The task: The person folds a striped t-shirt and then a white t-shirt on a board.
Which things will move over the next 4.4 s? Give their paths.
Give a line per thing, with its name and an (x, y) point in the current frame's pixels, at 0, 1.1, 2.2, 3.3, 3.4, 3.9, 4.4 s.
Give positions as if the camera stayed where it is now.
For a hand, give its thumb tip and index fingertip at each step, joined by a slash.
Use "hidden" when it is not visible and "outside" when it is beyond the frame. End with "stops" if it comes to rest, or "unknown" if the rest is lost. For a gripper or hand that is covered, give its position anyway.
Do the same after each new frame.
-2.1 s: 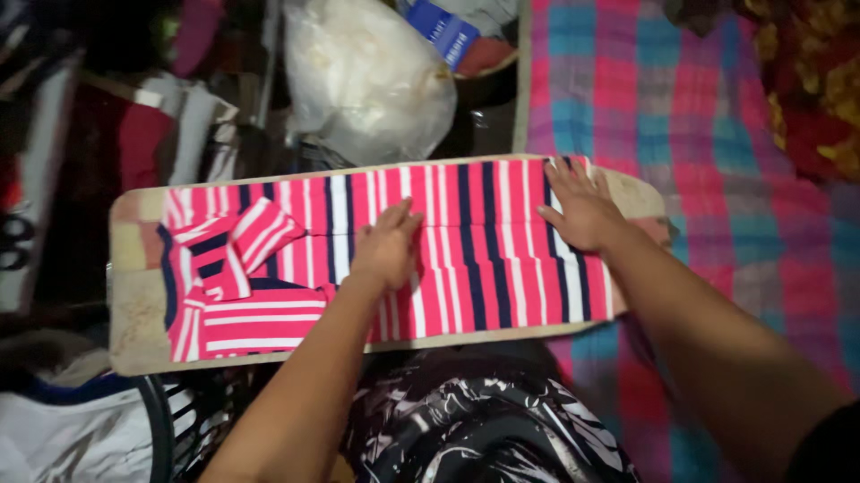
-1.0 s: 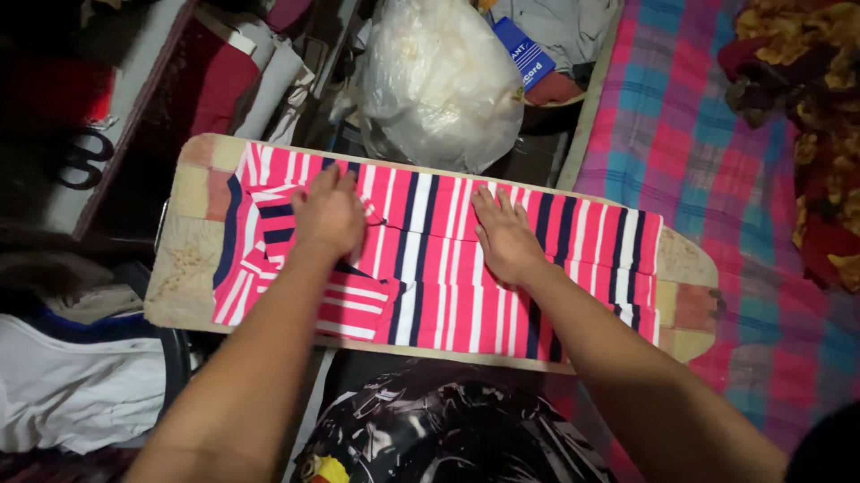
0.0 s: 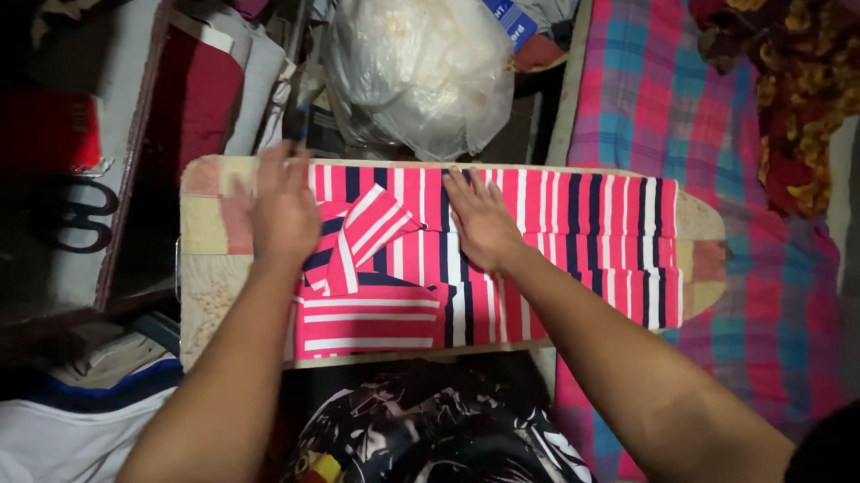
left hand: (303, 195)/(305, 153) (280, 205)/(266, 170) (515, 254)/(498, 220) (545, 288)/(533, 249) (519, 285)/(511, 254) (358, 295)/(328, 276) (358, 298)/(349, 291)
right hand: (455, 213)/(449, 174) (524, 237)/(496, 191) (669, 231)/(672, 197) (710, 257)/(717, 224) (694, 253)/(706, 220) (442, 243)/(426, 224) (387, 242)/(368, 221)

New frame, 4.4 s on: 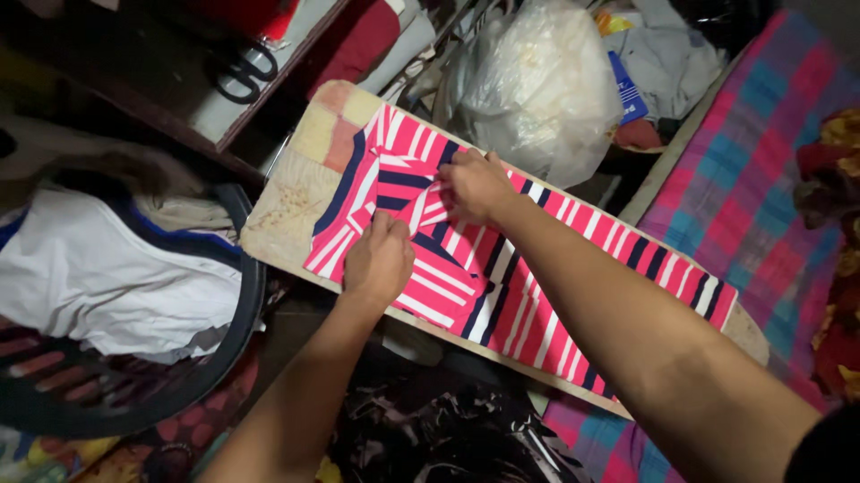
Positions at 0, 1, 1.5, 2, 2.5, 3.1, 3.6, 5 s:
pink, white and navy striped t-shirt: (494, 268) (523, 258) (513, 262) (509, 267) (500, 264) (497, 265) (498, 262) (523, 282)
left hand: (408, 243)/(403, 234) (391, 298)/(407, 268) (392, 291)/(394, 281) (391, 235)/(395, 224) (417, 129)/(415, 125) (419, 109)/(416, 104) (417, 105)/(412, 96) (456, 196)/(460, 165)
right hand: (453, 211)/(445, 186) (488, 283)/(484, 267) (482, 283)/(481, 268) (493, 236)/(495, 228) (502, 168)/(508, 161) (504, 158)/(514, 151) (505, 153)/(518, 139) (484, 222)/(489, 185)

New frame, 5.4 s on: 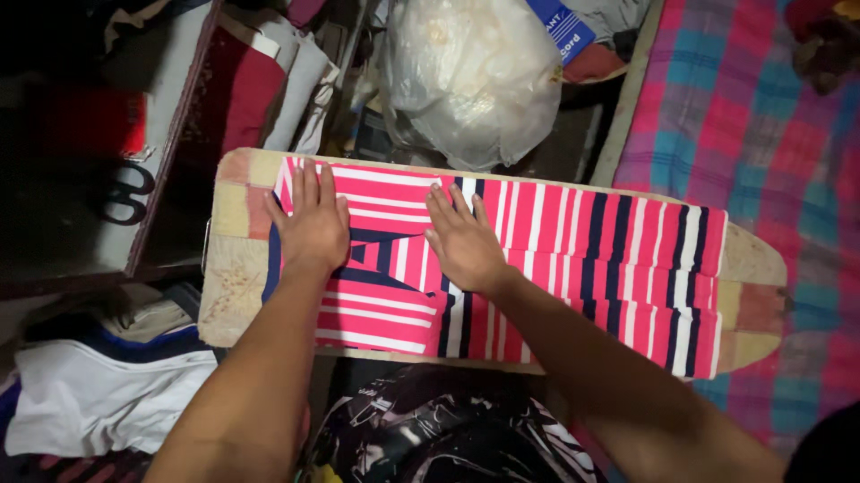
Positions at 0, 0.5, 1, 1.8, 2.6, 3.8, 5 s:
left hand: (340, 199)/(322, 165) (345, 207)/(345, 164) (375, 261)/(399, 225) (390, 430)/(390, 418) (403, 441)/(406, 445) (330, 235)/(333, 191) (377, 299)/(399, 265)
right hand: (427, 231)/(431, 193) (435, 231)/(434, 190) (400, 270)/(398, 229) (409, 281)/(415, 242) (410, 276)/(415, 239) (424, 233)/(431, 192) (428, 309)/(448, 274)

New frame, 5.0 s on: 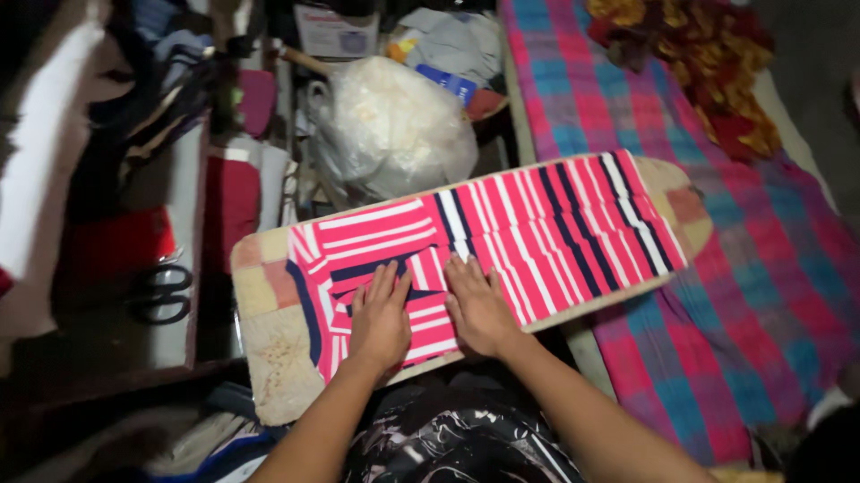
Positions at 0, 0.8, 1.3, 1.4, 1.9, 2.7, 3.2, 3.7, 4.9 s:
pink, white and navy striped t-shirt: (484, 259) (484, 259) (492, 233) (492, 227) (482, 229) (566, 254) (585, 244) (521, 251) (455, 254)
left hand: (401, 310)/(408, 272) (521, 244)/(524, 213) (599, 187)/(600, 165) (602, 177)/(600, 159) (612, 155)/(610, 139) (660, 125)/(660, 118) (643, 128)/(642, 117) (447, 188)/(465, 170) (343, 230)/(352, 220)
right hand: (448, 298)/(451, 263) (660, 287)/(674, 280) (653, 250)/(679, 234) (653, 251)/(677, 234) (646, 257)/(654, 239) (690, 238)/(693, 231) (700, 247)/(685, 226) (513, 306)/(502, 290) (401, 356)/(397, 333)

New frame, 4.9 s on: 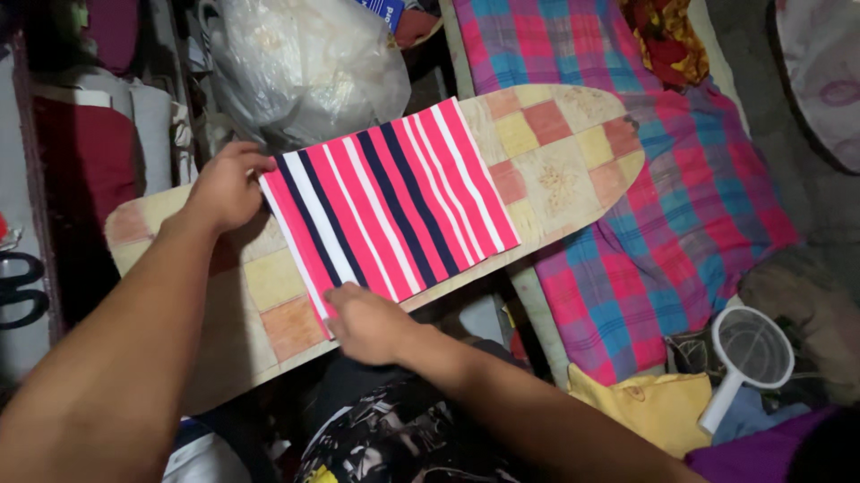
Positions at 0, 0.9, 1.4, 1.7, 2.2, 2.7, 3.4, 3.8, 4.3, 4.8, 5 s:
pink, white and navy striped t-shirt: (392, 208) (411, 240) stops
left hand: (262, 183)/(272, 170) (341, 345)/(324, 291) (381, 288)/(370, 260) (348, 307)/(342, 277) (359, 306)/(374, 260) (339, 309)/(356, 258) outside outside outside (358, 268)/(353, 222) (314, 264)/(290, 226)
right hand: (334, 324)/(331, 297) (532, 280)/(526, 245) (490, 247)/(476, 214) (519, 232)/(510, 202) (518, 251)/(517, 213) (498, 274)/(495, 235) (399, 193)/(386, 162) (432, 183)/(424, 168) (440, 204)/(428, 182) (498, 215)/(485, 185) (508, 200)/(505, 164)

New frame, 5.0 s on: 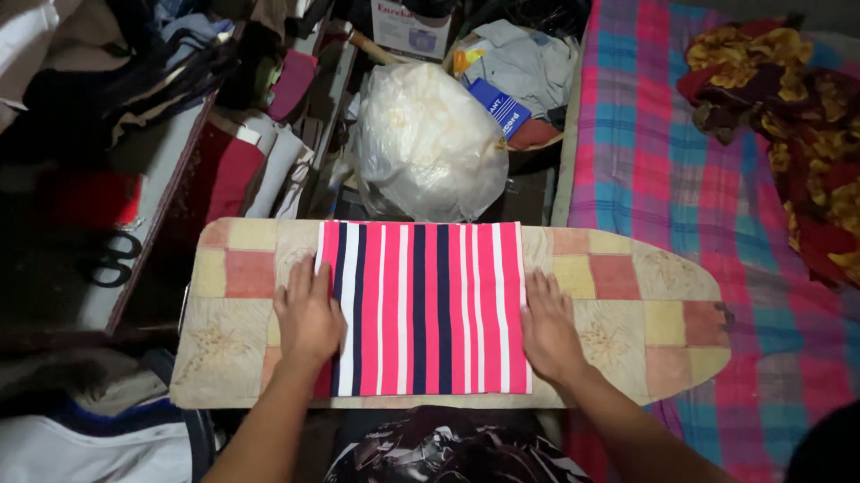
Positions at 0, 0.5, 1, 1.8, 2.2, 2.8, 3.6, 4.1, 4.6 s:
left hand: (329, 304)/(323, 265) (384, 266)/(378, 235) (405, 257)/(413, 227) (407, 293)/(422, 263) (331, 314)/(343, 276) (370, 332)/(390, 309) (333, 354)/(345, 323) (429, 324)/(441, 297) (358, 303)/(366, 276)
right hand: (524, 307)/(533, 272) (456, 277)/(460, 235) (442, 260)/(440, 224) (434, 306)/(427, 269) (521, 320)/(523, 285) (486, 334)/(484, 302) (491, 331)/(488, 299) (459, 322)/(448, 291) (519, 294)/(522, 265)

